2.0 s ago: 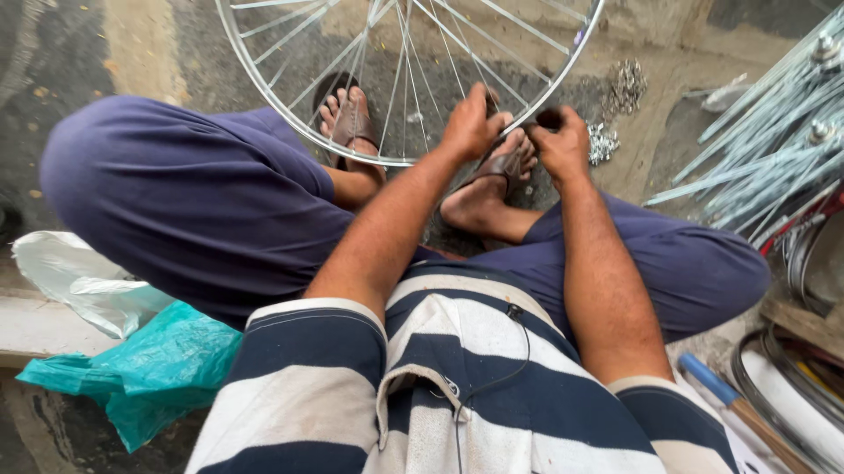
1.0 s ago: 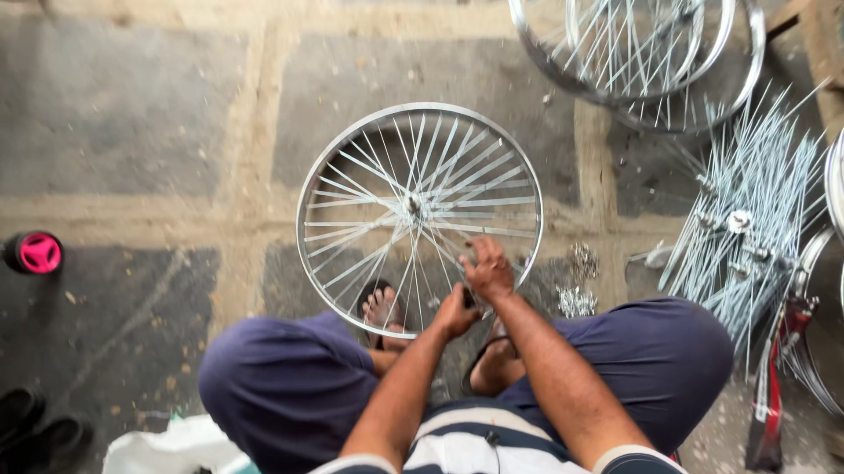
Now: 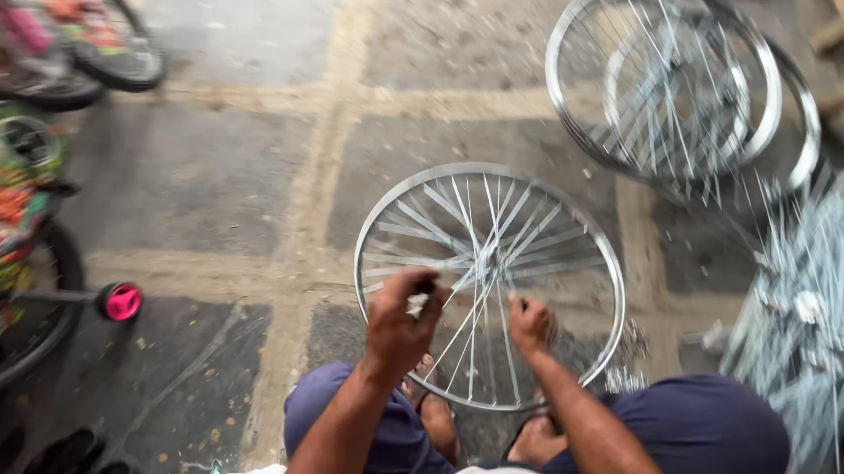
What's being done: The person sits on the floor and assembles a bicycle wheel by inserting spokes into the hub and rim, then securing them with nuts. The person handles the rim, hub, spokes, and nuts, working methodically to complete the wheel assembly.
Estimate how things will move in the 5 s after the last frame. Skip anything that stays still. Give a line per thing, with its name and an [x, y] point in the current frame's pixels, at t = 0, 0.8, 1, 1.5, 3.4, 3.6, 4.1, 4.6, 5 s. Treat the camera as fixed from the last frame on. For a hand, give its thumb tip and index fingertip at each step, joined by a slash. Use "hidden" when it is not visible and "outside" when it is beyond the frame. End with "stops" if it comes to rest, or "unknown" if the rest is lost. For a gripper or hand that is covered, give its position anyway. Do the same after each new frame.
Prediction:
fully laced silver bicycle wheel: [488, 279] [554, 102] [583, 95] [705, 87] [641, 32] stops
bare silver wheel rim: hidden hidden hidden hidden outside outside outside [754, 131] [473, 201]
left hand: [446, 289]/[434, 270] [481, 292]/[480, 272] [477, 294]/[474, 272] [430, 328]/[422, 303] [312, 278]/[310, 271] [326, 273]/[325, 266] [341, 272]/[336, 266] [350, 257]/[345, 250] [492, 341]/[477, 290]
right hand: [512, 293]/[517, 304] [594, 153]/[589, 161] [622, 133]/[620, 138] [676, 106]/[709, 87] outside outside outside outside [551, 189]/[530, 178]

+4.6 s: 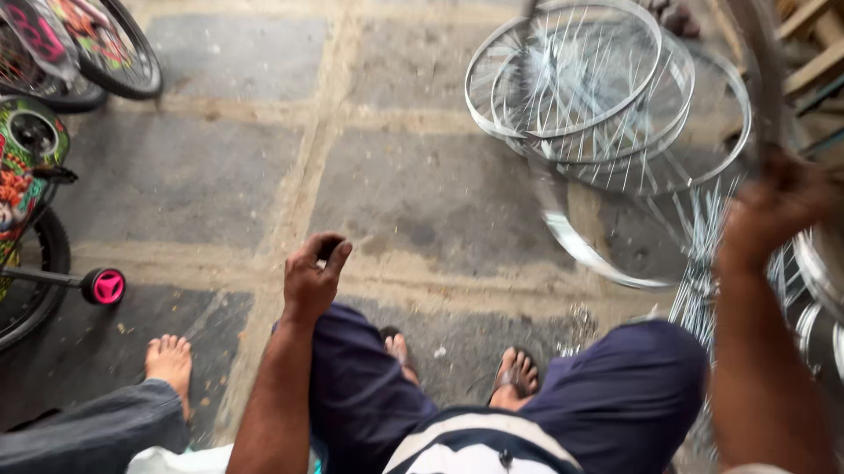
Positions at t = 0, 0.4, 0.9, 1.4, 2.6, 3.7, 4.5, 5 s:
bare silver wheel rim: [649, 132] [442, 182] [391, 243] [360, 241] [459, 270] [432, 254] [517, 295] [517, 295]
steel hub with loose spokes: hidden hidden hidden hidden hidden [806, 403] [694, 208] [594, 234]
left hand: [346, 244]/[341, 240] [472, 299]/[455, 257] [408, 249]/[399, 234] [399, 251]/[395, 246] [492, 368]/[480, 361] [465, 355]/[465, 345] [656, 287]/[656, 221] [575, 261]/[597, 206]
right hand: [756, 150]/[741, 159] [504, 165]/[488, 161] [427, 397]/[421, 384] [420, 407]/[410, 374] [659, 469]/[675, 472] [775, 422]/outside [730, 260]/[746, 210] [666, 247]/[686, 235]

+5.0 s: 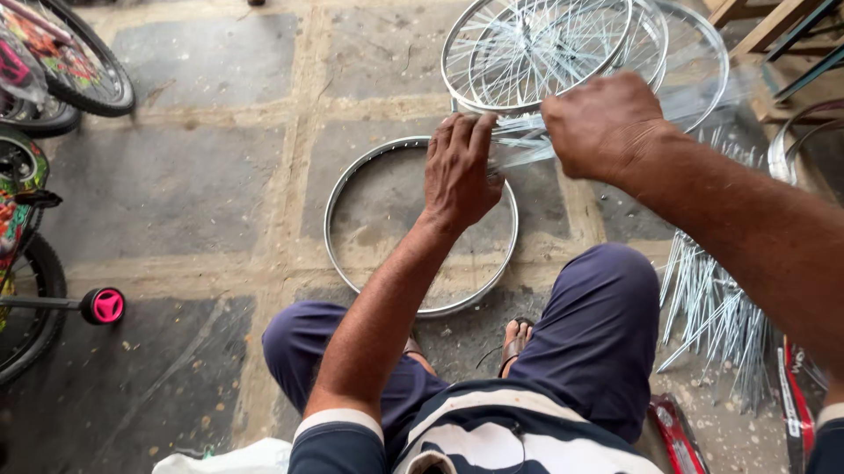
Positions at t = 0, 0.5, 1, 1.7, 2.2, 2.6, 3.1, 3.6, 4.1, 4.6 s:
steel hub with loose spokes: [498, 142] [455, 174] [442, 175] [447, 212] [450, 209] [445, 214] [449, 208] [454, 191] [410, 215] [418, 261]
left hand: [490, 173]/[492, 113] [474, 102]/[453, 92] [453, 98]/[432, 100] [471, 179]/[460, 148] [464, 177]/[457, 150] [458, 177]/[451, 149] [462, 163]/[456, 136] [458, 100]/[449, 86] [373, 150]/[369, 144] [397, 230]/[397, 231]
right hand: [564, 141]/[581, 126] [479, 126]/[470, 102] [487, 190]/[483, 178] [479, 190]/[488, 149] [498, 146]/[501, 115] [516, 183]/[524, 194] [489, 176]/[468, 156] [444, 254]/[435, 220] [457, 310]/[463, 313] [469, 329]/[478, 325]

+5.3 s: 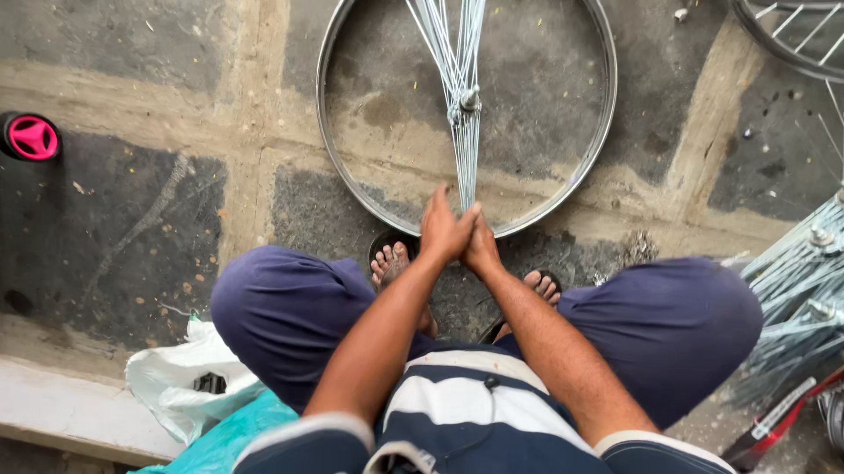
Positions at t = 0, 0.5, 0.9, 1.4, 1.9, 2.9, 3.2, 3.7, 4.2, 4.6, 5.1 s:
steel hub with loose spokes: [467, 103] [453, 90] [469, 97] [470, 94] [479, 96] [467, 98] stops
left hand: [479, 205]/[442, 180] [474, 184]/[456, 154] [472, 195]/[465, 172] [469, 189]/[470, 181] [458, 189]/[452, 178] [487, 191]/[464, 184] [479, 177]/[460, 179] [468, 180]/[461, 175] stops
right hand: [456, 229]/[467, 215] [509, 173]/[513, 172] [471, 129]/[472, 125] [475, 119]/[473, 120] [514, 115]/[508, 101] [477, 120]/[483, 114] [484, 127]/[483, 109] [472, 129]/[476, 121] [501, 125]/[506, 101] [494, 119]/[493, 113] [483, 124]/[492, 118]

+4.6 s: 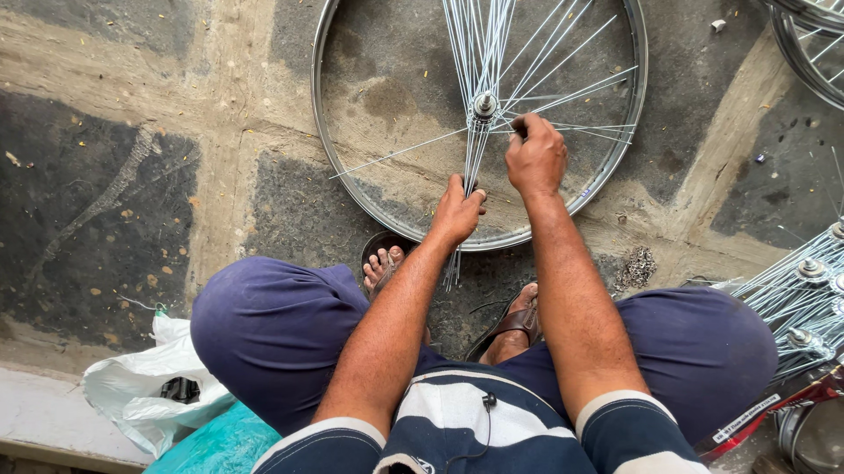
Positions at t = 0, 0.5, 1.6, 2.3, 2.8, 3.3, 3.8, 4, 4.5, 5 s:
bare silver wheel rim: [479, 91] [479, 91] [479, 91] [479, 91] [479, 91] [513, 130] [475, 160] [479, 170] [486, 196] [475, 203]
steel hub with loose spokes: [484, 105] [488, 108] [487, 109] [484, 107] [491, 103] [487, 151] [482, 142] [473, 149] [448, 184] [431, 190]
left hand: [480, 192]/[471, 186] [480, 193]/[470, 188] [473, 185]/[468, 192] [479, 184]/[477, 186] [507, 163]/[480, 142] [530, 207]/[514, 218] [515, 214]/[501, 197] [512, 214]/[497, 196] [511, 210]/[493, 197] [505, 211]/[490, 197]
right hand: [515, 134]/[515, 128] [502, 137]/[513, 133] [481, 161]/[490, 140] [492, 166]/[514, 147] [513, 198]/[510, 182] [517, 243]/[513, 244] [550, 232]/[559, 228] [555, 242]/[559, 241] [556, 266]/[560, 265] [560, 264]/[567, 262]

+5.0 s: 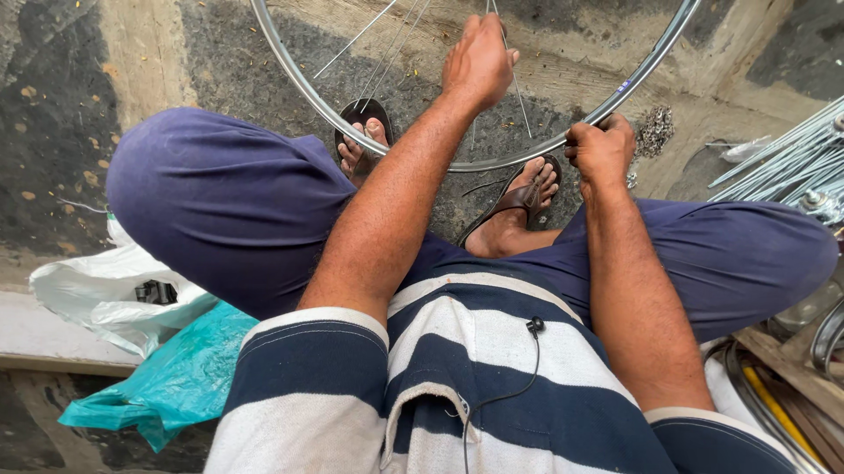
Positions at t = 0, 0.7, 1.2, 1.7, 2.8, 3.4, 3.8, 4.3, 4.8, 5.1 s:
bare silver wheel rim: [475, 39] [463, 31] [463, 27] [465, 25] [465, 24] [469, 10] outside outside outside outside
steel hub with loose spokes: [415, 26] [418, 20] [418, 16] [422, 14] [418, 13] outside stops
left hand: [514, 55]/[495, 36] [515, 60]/[491, 40] [514, 57]/[492, 42] [514, 59]/[493, 41] [517, 61]/[495, 42] [537, 88]/[509, 67] [506, 116]/[509, 107] [498, 142]/[511, 123] [492, 156]/[500, 129] [492, 155]/[501, 128]
right hand: [576, 129]/[586, 126] [580, 116]/[590, 109] [578, 117]/[585, 111] [578, 118]/[586, 114] [580, 112]/[590, 106] [597, 86]/[604, 82] [692, 83]/[718, 67] [670, 236]/[678, 232] [604, 194]/[602, 192] [613, 186]/[615, 192]

